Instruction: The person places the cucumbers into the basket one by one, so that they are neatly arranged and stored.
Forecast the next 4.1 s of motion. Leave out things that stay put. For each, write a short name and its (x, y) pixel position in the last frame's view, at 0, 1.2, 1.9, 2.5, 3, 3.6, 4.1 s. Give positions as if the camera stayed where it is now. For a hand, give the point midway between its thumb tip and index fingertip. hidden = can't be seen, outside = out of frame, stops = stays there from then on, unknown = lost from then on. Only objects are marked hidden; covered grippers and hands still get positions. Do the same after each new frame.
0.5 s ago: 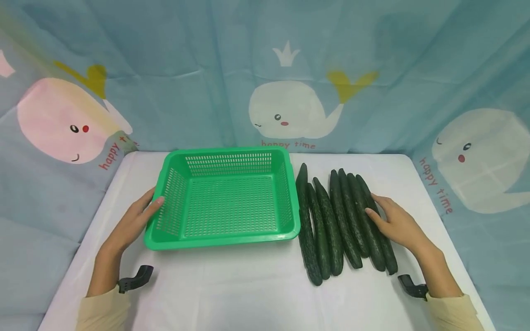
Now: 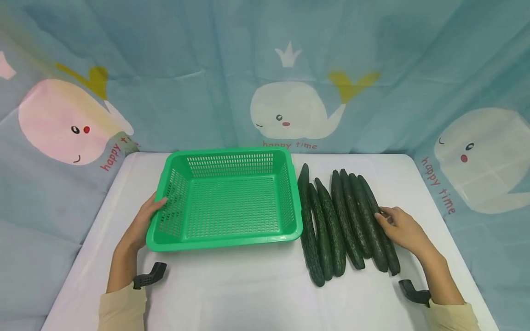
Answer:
dark green cucumber: (380, 223) (381, 221) (366, 206) (323, 190) (281, 187) (238, 196) (223, 208)
right hand: (375, 214) (379, 214) (365, 197) (317, 192) (275, 189) (236, 198) (218, 210)

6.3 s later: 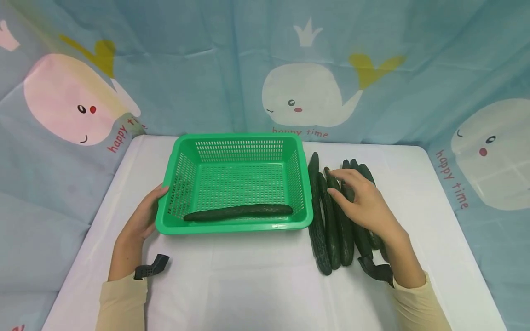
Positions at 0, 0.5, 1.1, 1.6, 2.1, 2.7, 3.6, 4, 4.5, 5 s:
dark green cucumber: (370, 181) (370, 181) (370, 181) (370, 181) (380, 213) (389, 215) (376, 191) (342, 180) (299, 172) (264, 170)
right hand: (327, 182) (363, 181) (372, 192) (373, 199) (376, 198) (378, 202) (367, 180) (335, 174) (291, 171) (253, 169)

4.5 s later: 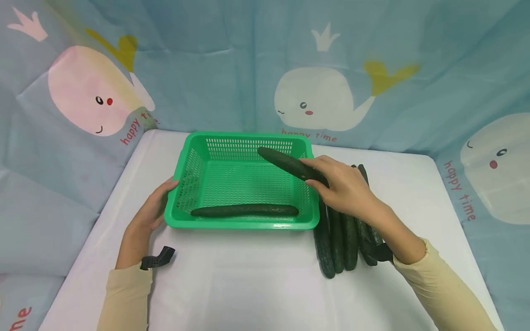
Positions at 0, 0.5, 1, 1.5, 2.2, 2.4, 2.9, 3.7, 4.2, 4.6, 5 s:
dark green cucumber: (309, 174) (274, 170) (252, 172) (236, 173) (247, 199) stops
right hand: (300, 172) (263, 168) (237, 171) (220, 176) (237, 180) (247, 180) (280, 177) (328, 185) (355, 191) (364, 196) (365, 205)

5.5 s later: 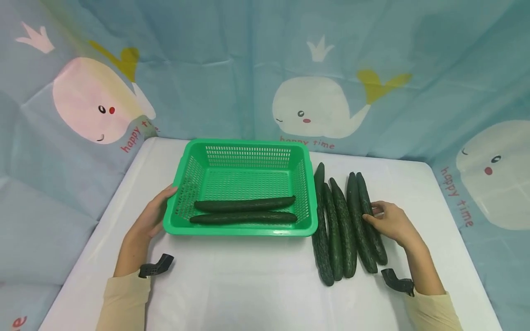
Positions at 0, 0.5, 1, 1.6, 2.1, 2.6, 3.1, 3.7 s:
dark green cucumber: (369, 218) (380, 222) (381, 217) (367, 198) (333, 182) (308, 174) (278, 168) (259, 167)
right hand: (365, 211) (372, 215) (375, 211) (363, 196) (333, 184) (309, 175) (282, 170) (261, 167)

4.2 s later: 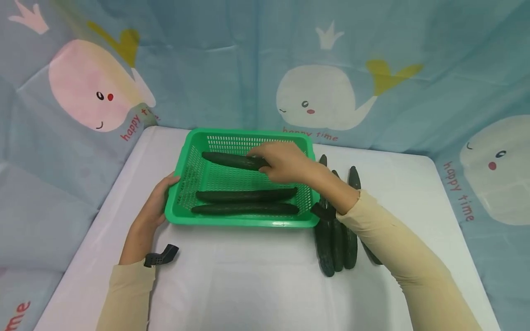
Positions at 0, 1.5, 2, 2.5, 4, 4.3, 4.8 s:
dark green cucumber: (356, 188) (356, 188) (356, 188) (356, 188) (361, 217) (361, 217) (368, 219)

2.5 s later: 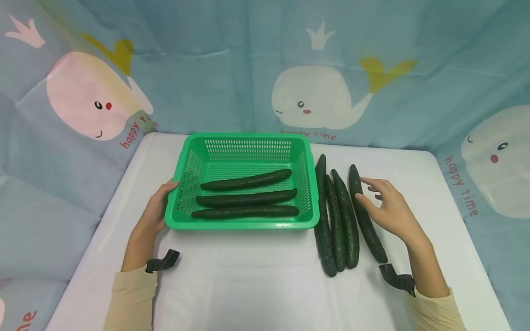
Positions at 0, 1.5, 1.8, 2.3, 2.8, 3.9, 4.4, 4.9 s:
dark green cucumber: (362, 215) (361, 215) (361, 215) (368, 217) (368, 216) (373, 210) (369, 199) (348, 183)
right hand: (356, 189) (355, 200) (355, 202) (359, 204) (357, 203) (365, 201) (361, 189) (347, 183)

